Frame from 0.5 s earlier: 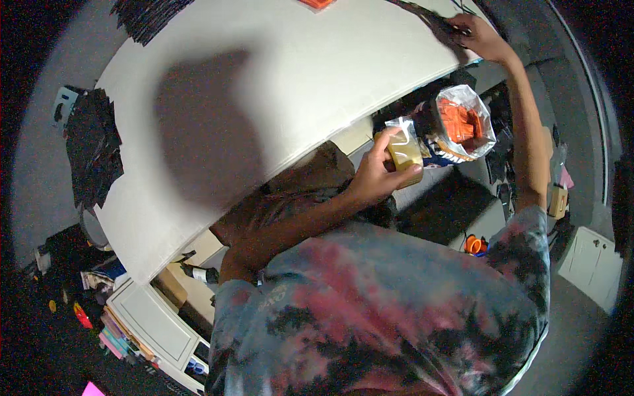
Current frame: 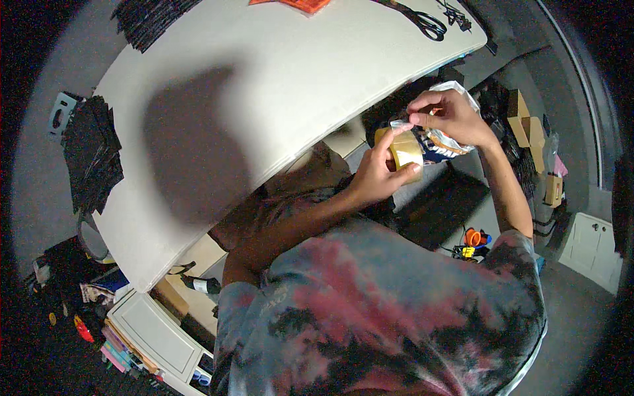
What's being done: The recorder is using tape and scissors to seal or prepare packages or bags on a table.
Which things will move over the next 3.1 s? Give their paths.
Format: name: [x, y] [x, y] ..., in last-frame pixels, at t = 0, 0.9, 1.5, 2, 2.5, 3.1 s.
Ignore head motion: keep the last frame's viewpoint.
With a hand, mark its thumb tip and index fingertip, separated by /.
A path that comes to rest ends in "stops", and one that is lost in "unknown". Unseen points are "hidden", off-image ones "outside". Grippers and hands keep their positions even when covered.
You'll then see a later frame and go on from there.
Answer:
roll of yellowish packing tape: [402, 154] [406, 155] [424, 138] stops
small strip of clear tape: [400, 124] [402, 123] [417, 77] [397, 74] stops
left hand: [417, 168]/[408, 127] [421, 170]/[411, 127] [436, 151]/[415, 110] [440, 147]/[419, 105] [439, 147]/[419, 106] [434, 146]/[415, 107]
right hand: [413, 118]/[413, 115] [411, 124]/[409, 125] [428, 81]/[428, 76] [404, 75]/[405, 71] [404, 75]/[404, 73] [401, 74]/[415, 67]

